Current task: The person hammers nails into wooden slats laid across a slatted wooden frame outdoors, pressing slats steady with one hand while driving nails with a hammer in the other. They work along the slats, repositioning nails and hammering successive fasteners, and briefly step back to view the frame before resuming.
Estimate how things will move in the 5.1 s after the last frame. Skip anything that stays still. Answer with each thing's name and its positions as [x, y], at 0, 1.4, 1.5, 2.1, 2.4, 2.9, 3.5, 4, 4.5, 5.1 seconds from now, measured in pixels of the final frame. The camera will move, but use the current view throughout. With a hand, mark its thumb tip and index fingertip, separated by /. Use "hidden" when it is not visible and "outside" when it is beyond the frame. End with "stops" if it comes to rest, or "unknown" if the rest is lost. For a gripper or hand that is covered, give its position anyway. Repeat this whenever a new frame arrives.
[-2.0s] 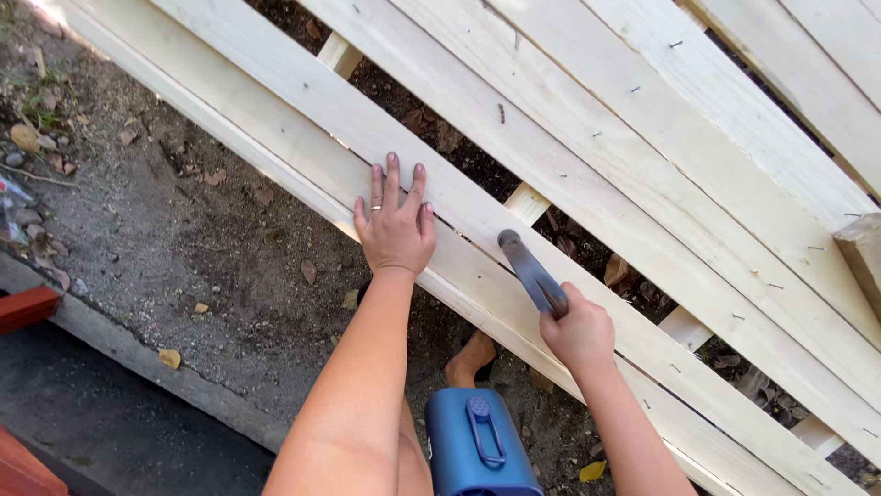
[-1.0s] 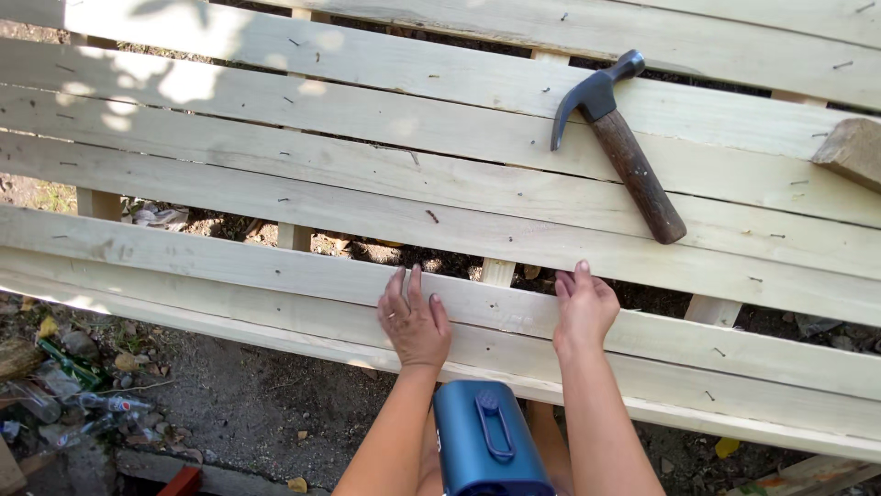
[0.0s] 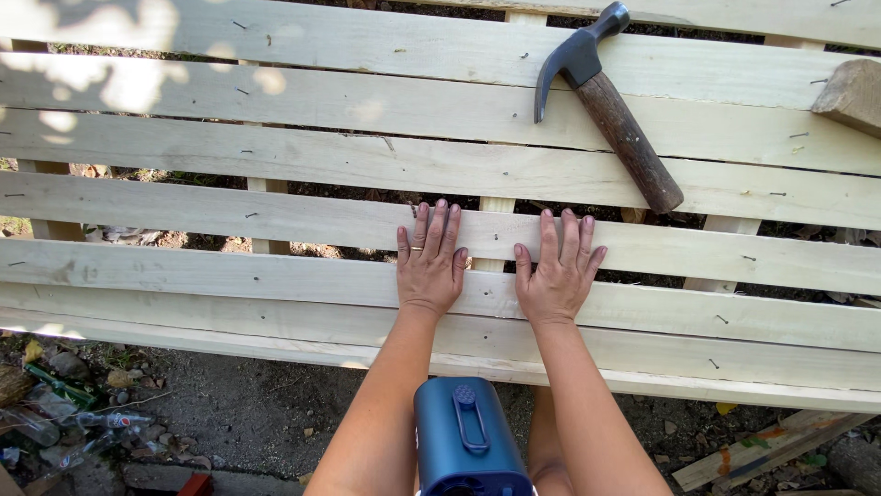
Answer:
left hand: [469, 236]/[459, 190] [463, 217]/[455, 181] [463, 218]/[459, 178] [468, 242]/[478, 188] [468, 255]/[477, 192] [465, 237]/[476, 184] [470, 229]/[461, 179] [472, 226]/[472, 180] [474, 223]/[470, 187] [466, 221]/[462, 175]
right hand: [518, 237]/[548, 205] [519, 221]/[536, 193] [517, 225]/[537, 194] [517, 254]/[527, 199] [517, 256]/[525, 201] [522, 251]/[532, 203] [512, 241]/[538, 196] [505, 236]/[551, 195] [525, 228]/[547, 200] [518, 227]/[535, 192]

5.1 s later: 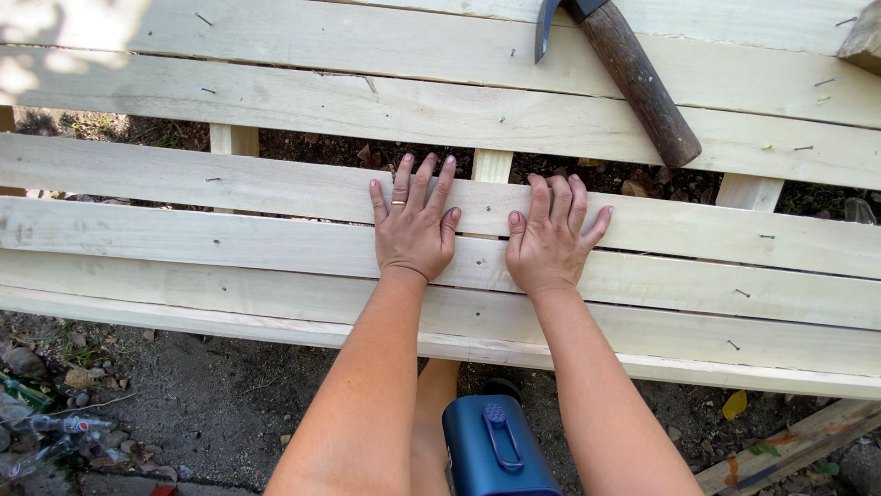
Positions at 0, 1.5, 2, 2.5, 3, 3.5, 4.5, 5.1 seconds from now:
claw hammer with wooden handle: [624, 55] [624, 55] [597, 101] [576, 257] [590, 251] [624, 270] [546, 248] outside
left hand: [458, 204]/[454, 153] [466, 202]/[475, 164] [466, 206]/[474, 165] [472, 201]/[486, 160] [476, 197]/[490, 156] [468, 195]/[459, 142] [464, 203]/[457, 152] [456, 223]/[447, 172]
right hand: [514, 211]/[533, 173] [579, 160]/[602, 104] [588, 147]/[596, 136] [561, 281]/[569, 272] [569, 278]/[574, 278] [591, 291]/[597, 245] [542, 273]/[558, 276] [635, 38]/[663, 1]

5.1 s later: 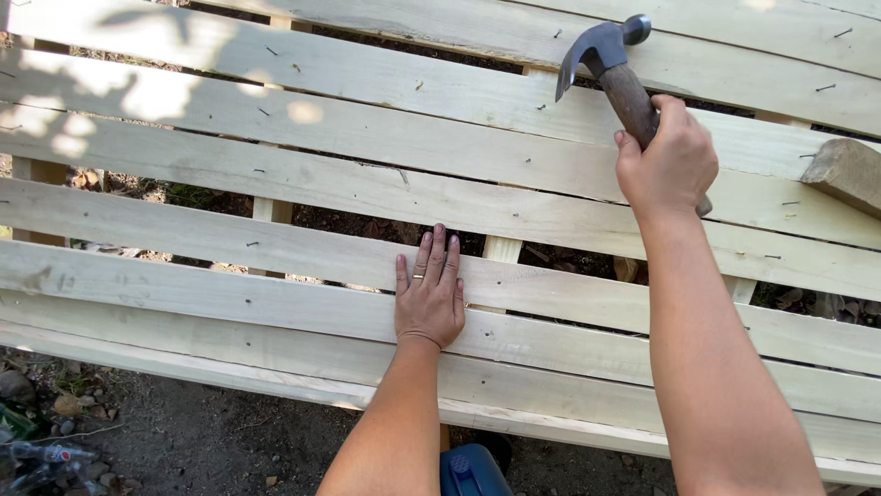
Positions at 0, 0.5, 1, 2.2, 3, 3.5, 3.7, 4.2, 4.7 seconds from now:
pale wooden slat with a splintered edge: [513, 212] [509, 217] [503, 238] stops
left hand: [460, 278]/[455, 230] [460, 287]/[455, 240] [464, 239]/[449, 191] [480, 242]/[472, 183] [479, 245]/[472, 189] [479, 246]/[472, 191] [480, 244]/[471, 190] [479, 247]/[472, 193] [478, 232]/[475, 189]
right hand: [631, 131]/[655, 105] [527, 234]/[541, 197] [526, 235]/[544, 212] [510, 258]/[547, 206] stops

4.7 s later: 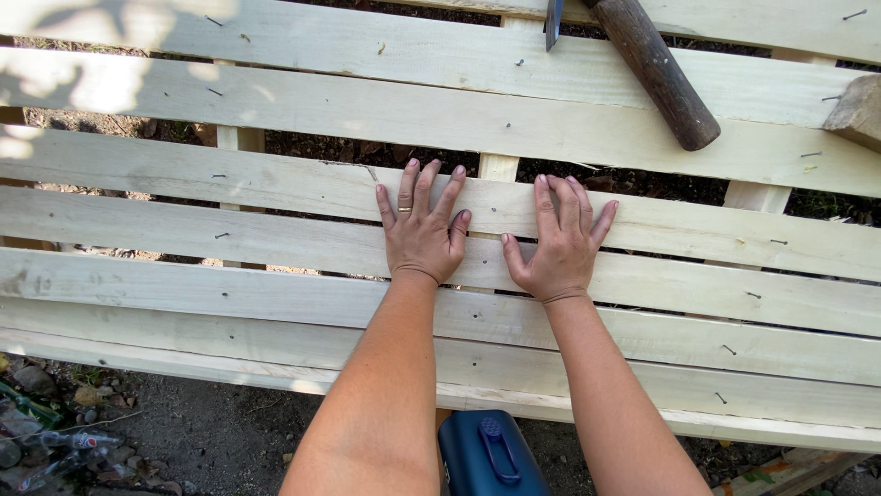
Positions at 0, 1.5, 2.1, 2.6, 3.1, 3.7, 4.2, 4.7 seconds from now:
claw hammer with wooden handle: [640, 43] [563, 293] [570, 290] [565, 309] [540, 270] [569, 262] [563, 266] [551, 278]
left hand: [470, 207]/[465, 160] [475, 197]/[482, 155] [471, 200]/[477, 156] [477, 196]/[481, 153] [473, 197]/[470, 144] [479, 202]/[476, 147] [475, 201]/[474, 148] [464, 213]/[458, 162]
right hand: [506, 235]/[540, 180] [545, 315]/[554, 304] [552, 309]/[561, 285] [537, 320]/[548, 297] [524, 291]/[540, 284] [552, 290]/[558, 276] [552, 284]/[551, 302] [545, 283]/[539, 303]

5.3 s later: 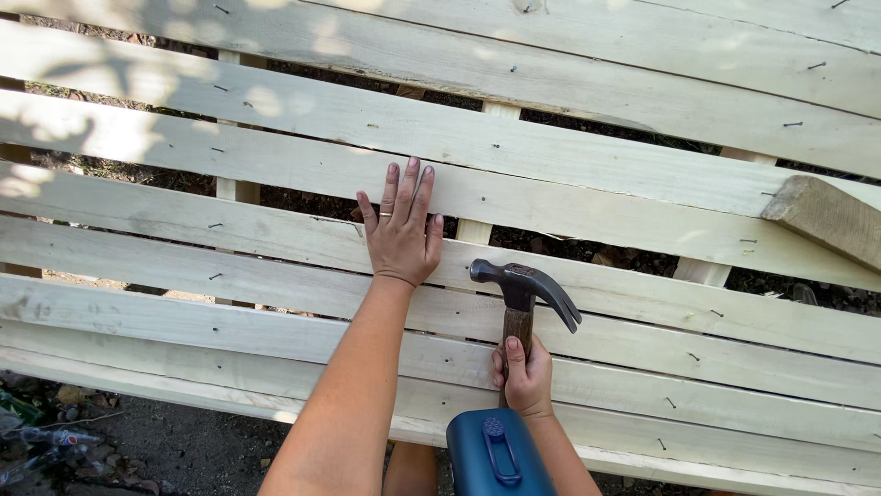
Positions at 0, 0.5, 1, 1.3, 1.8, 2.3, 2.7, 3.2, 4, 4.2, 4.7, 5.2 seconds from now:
claw hammer with wooden handle: [519, 320] [593, 229] [643, 114] stops
left hand: [443, 206]/[433, 154] [443, 207]/[435, 151] [444, 207]/[435, 149] [439, 204]/[430, 143] [441, 193]/[432, 131] [435, 197]/[426, 137] [437, 199]/[429, 139] [434, 201]/[427, 142] [435, 202]/[426, 143] stops
right hand: [508, 327]/[502, 341] [575, 246]/[587, 239] [553, 217]/[579, 201] [536, 222]/[546, 227] [538, 213]/[549, 227] [566, 222]/[591, 229] [580, 228]/[602, 223] [591, 221]/[614, 224] [593, 239]/[623, 234] [591, 242]/[625, 233] [577, 235]/[625, 224] [574, 240]/[618, 224]

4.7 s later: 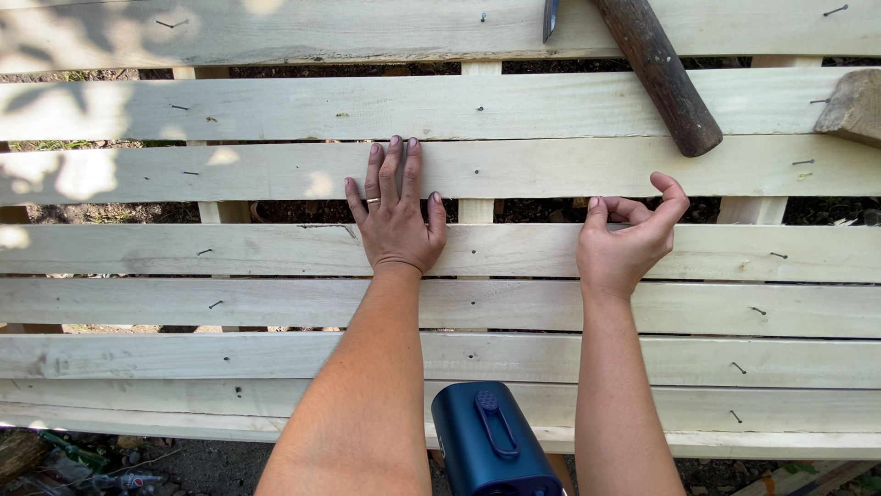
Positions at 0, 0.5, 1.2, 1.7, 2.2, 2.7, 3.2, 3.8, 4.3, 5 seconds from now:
pale wooden slat: [476, 169] [476, 169] [476, 169] [476, 169] [476, 169] [476, 169] [476, 169] [479, 171] [481, 189] [483, 198]
left hand: [435, 194]/[414, 134] [433, 195]/[412, 137] [435, 198]/[414, 139] [436, 198]/[417, 140] [434, 199]/[413, 140] [434, 199]/[415, 141] [437, 200]/[417, 143] [433, 208]/[418, 145] [448, 194]/[432, 145] [453, 198]/[449, 166]
right hand: [597, 200]/[649, 177] [595, 206]/[641, 180] [613, 212]/[654, 180] [643, 196]/[695, 188] [638, 203]/[687, 183] [630, 210]/[680, 193] [641, 212]/[681, 188] [536, 185]/[542, 144] [536, 188]/[548, 152] [537, 192]/[553, 165]

